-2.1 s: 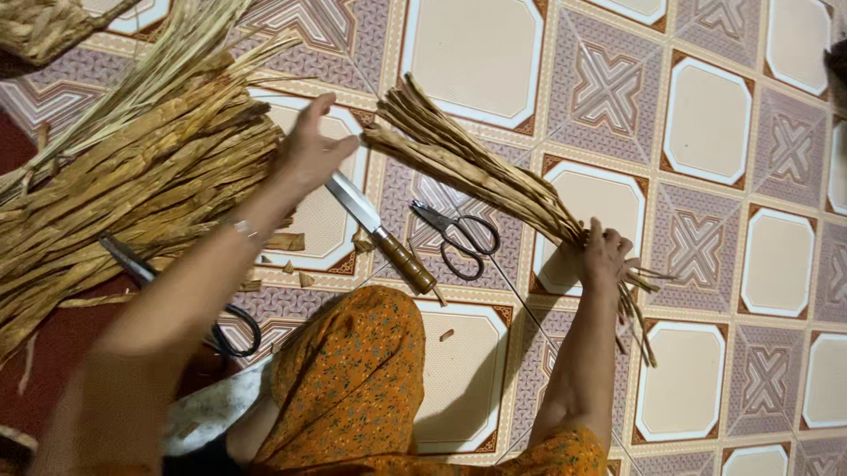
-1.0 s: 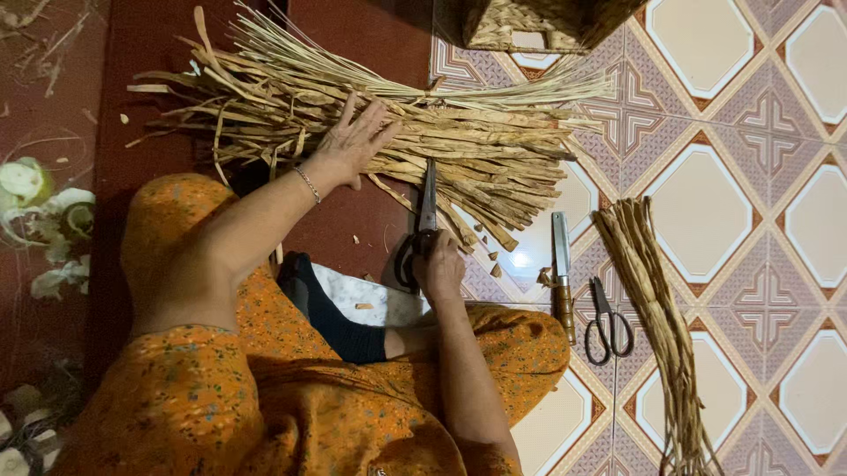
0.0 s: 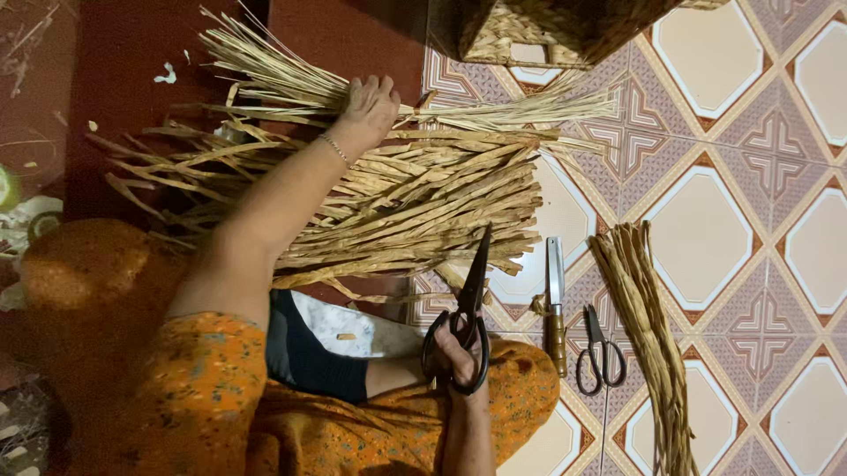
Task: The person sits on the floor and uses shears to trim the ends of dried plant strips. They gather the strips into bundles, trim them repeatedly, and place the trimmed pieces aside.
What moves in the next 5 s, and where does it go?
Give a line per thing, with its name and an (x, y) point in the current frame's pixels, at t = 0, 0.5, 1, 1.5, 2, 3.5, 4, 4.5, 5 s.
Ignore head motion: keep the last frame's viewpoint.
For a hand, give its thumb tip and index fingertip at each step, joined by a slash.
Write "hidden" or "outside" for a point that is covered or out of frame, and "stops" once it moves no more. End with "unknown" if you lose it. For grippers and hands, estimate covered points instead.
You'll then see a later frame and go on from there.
large black shears: (467, 315) (481, 312) (485, 312) (501, 308) (478, 309) (550, 319) (533, 306) (504, 260) (495, 267)
tied bundle of thin pale strips: (404, 112) (401, 86) (391, 82) stops
handful of flat dried strips: (417, 134) (417, 134) (398, 126) (451, 201) (386, 328) (398, 261) (426, 235) (424, 306) (431, 327)
left hand: (382, 116)/(385, 101) (386, 117)/(407, 77) (443, 144)/(442, 123) (462, 195)/(462, 183) (423, 285)/(428, 265) (440, 191)/(435, 170) (448, 186)/(451, 175) (435, 254)/(434, 248) (430, 295)/(435, 288)
right hand: (440, 331)/(449, 315) (450, 326)/(459, 319) (473, 321)/(473, 302) (502, 320)/(485, 290) (467, 317)/(477, 275) (549, 320)/(547, 286) (537, 307)/(530, 276) (480, 244)/(479, 244) (458, 263)/(467, 262)

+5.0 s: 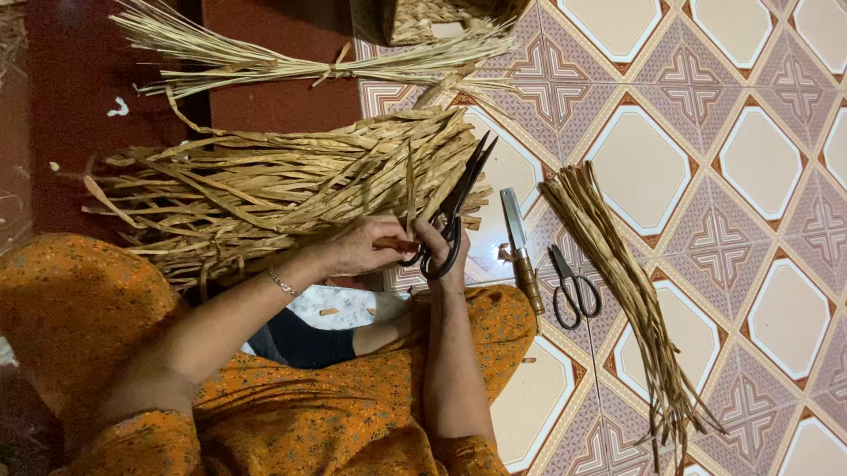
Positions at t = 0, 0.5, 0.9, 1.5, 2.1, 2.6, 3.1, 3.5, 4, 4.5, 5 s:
large black shears: (450, 212) (441, 213) (442, 214) (439, 219) (463, 223) (517, 258) (489, 237) (450, 224) (450, 226) (527, 256) (517, 251)
handful of flat dried strips: (384, 241) (380, 210) (389, 213) (372, 177) (407, 194) (418, 189) (417, 187) (406, 177) (407, 180) (416, 173) (438, 198)
left hand: (402, 260)/(405, 252) (409, 190)/(400, 203) (423, 194)/(416, 203) (412, 165)/(409, 161) (453, 195)/(443, 200) (450, 189)/(452, 169) (464, 185)/(457, 182) (451, 176)/(447, 176) (453, 183)/(446, 183) (457, 170)/(455, 164) (469, 198)/(460, 202)
right hand: (420, 222)/(429, 221) (407, 236)/(424, 226) (403, 236)/(421, 216) (438, 228)/(432, 210) (458, 235)/(454, 212) (537, 259)/(518, 234) (496, 237)/(487, 220) (439, 233)/(457, 210) (435, 234)/(459, 214) (534, 259)/(523, 235) (522, 255)/(514, 233)

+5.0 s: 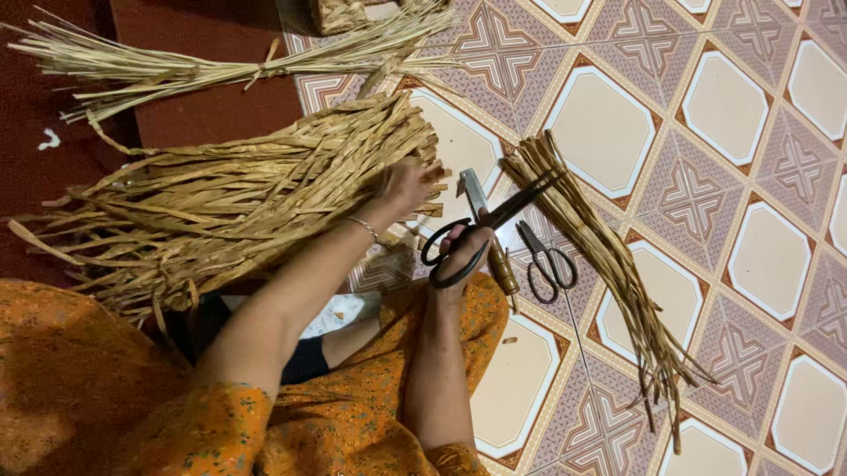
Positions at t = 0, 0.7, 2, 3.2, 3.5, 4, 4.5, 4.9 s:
large black shears: (484, 227) (425, 206) (449, 213) (421, 203) (419, 201) (422, 204) (432, 206) (440, 211)
handful of flat dried strips: (400, 185) (375, 170) (367, 126) (371, 159) (371, 161) (370, 159) (257, 98) (362, 123)
left hand: (431, 180)/(423, 186) (420, 168)/(413, 167) (395, 115)/(392, 109) (420, 155)/(416, 158) (415, 160)/(413, 159) (416, 154)/(409, 162) (302, 25)/(295, 32) (405, 111)/(389, 121)
right hand: (488, 231)/(480, 210) (412, 215)/(431, 193) (446, 219)/(439, 200) (407, 212)/(430, 184) (403, 211)/(430, 183) (408, 213)/(426, 198) (440, 205)/(420, 201) (454, 208)/(430, 200)

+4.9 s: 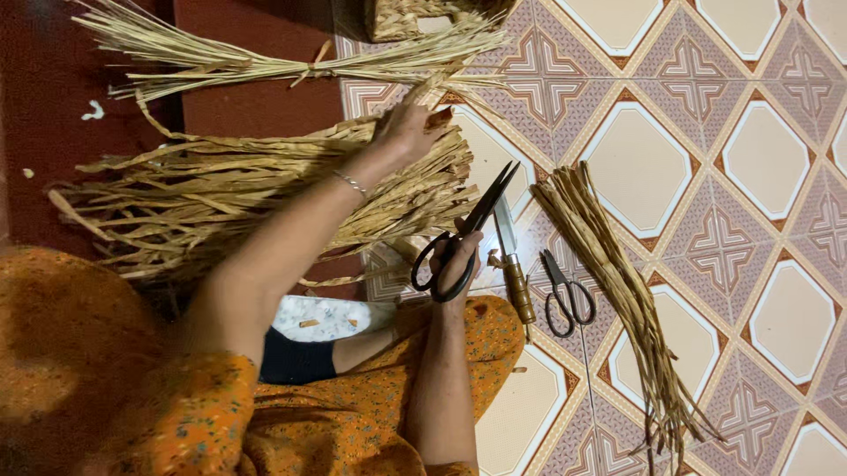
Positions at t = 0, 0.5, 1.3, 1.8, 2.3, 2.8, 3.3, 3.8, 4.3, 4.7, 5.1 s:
large black shears: (466, 233) (461, 230) (453, 222) (490, 236) (488, 240) (485, 240) (444, 223) (445, 221) (445, 223) (484, 245) (499, 255)
handful of flat dried strips: (400, 135) (416, 140) (412, 166) (387, 141) (399, 160) (408, 174) (392, 148) (399, 165) (400, 168) (375, 139) (359, 171)
left hand: (443, 128)/(427, 136) (448, 146)/(443, 129) (463, 175)/(451, 163) (437, 128)/(411, 122) unknown
right hand: (481, 233)/(456, 220) (471, 231)/(452, 219) (447, 232)/(452, 211) (501, 239)/(480, 222) (511, 240)/(486, 220) (503, 243)/(480, 221) (448, 228)/(430, 233) (447, 229)/(429, 221) (448, 232)/(439, 210) (506, 243)/(480, 221) (524, 259)/(498, 229)

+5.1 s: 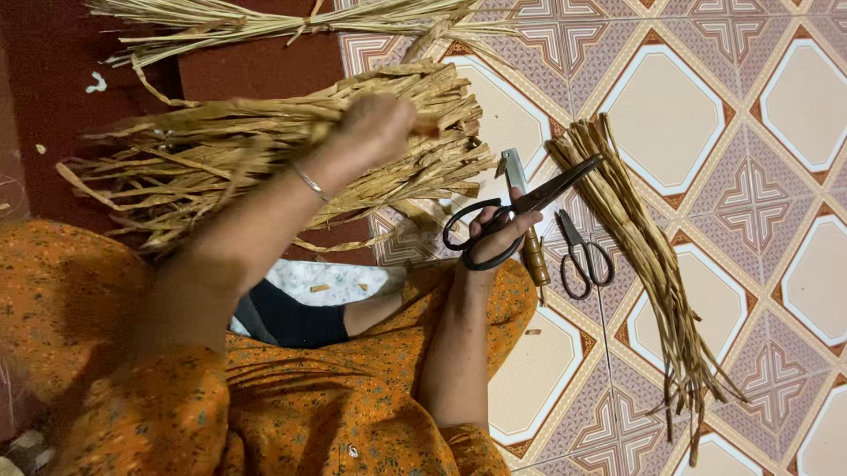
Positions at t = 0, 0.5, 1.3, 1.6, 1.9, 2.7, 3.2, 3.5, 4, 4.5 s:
large black shears: (513, 214) (507, 210) (434, 180) (435, 183) (505, 205) (528, 217) (455, 162) (433, 141) (352, 122) (336, 123)
handful of flat dried strips: (364, 130) (399, 152) (375, 133) (377, 135) (384, 135) (385, 176) (353, 119) (334, 107) (257, 108) (260, 102)
left hand: (390, 126)/(408, 128) (425, 166)/(419, 158) (425, 138)/(399, 110) (426, 141)/(401, 121) (430, 146)/(427, 118) (422, 190)/(426, 186) (399, 137)/(385, 103) (375, 111)/(359, 100) (311, 53)/(304, 53) (306, 55)/(303, 21)
right hand: (540, 216)/(512, 187) (526, 211)/(503, 187) (431, 192)/(435, 167) (434, 191)/(432, 177) (528, 205)/(498, 192) (549, 222)/(526, 195) (461, 186)/(448, 145) (424, 161)/(421, 123) (323, 141)/(364, 96) (315, 156)/(337, 95)

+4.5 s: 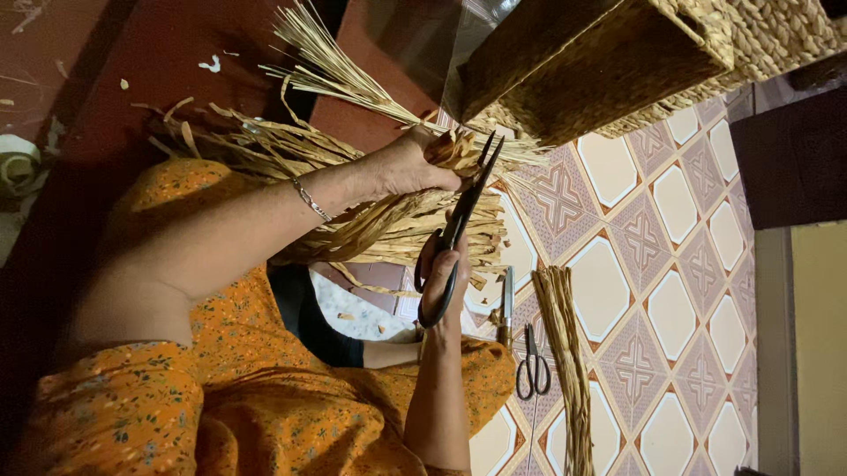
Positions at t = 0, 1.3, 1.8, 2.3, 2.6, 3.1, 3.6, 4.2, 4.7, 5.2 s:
large black shears: (457, 231) (352, 255) (347, 254) (382, 269) (444, 278) (454, 284) (462, 288) (441, 262) (428, 242) (428, 249)
large pile of flat dried strips: (344, 198) (344, 198) (344, 198) (344, 198) (344, 198) (327, 182) (340, 167) stops
handful of flat dried strips: (404, 192) hidden hidden hidden (264, 214) (211, 147) (305, 221) (347, 232) (374, 233) (363, 213)
right hand: (453, 251)/(449, 209) (342, 273)/(366, 239) (346, 271)/(360, 244) (373, 268)/(380, 256) (447, 274)/(434, 270) (456, 280)/(445, 274) (462, 287)/(453, 277) (435, 261)/(435, 252) (396, 260)/(408, 246) (426, 262)/(409, 250)

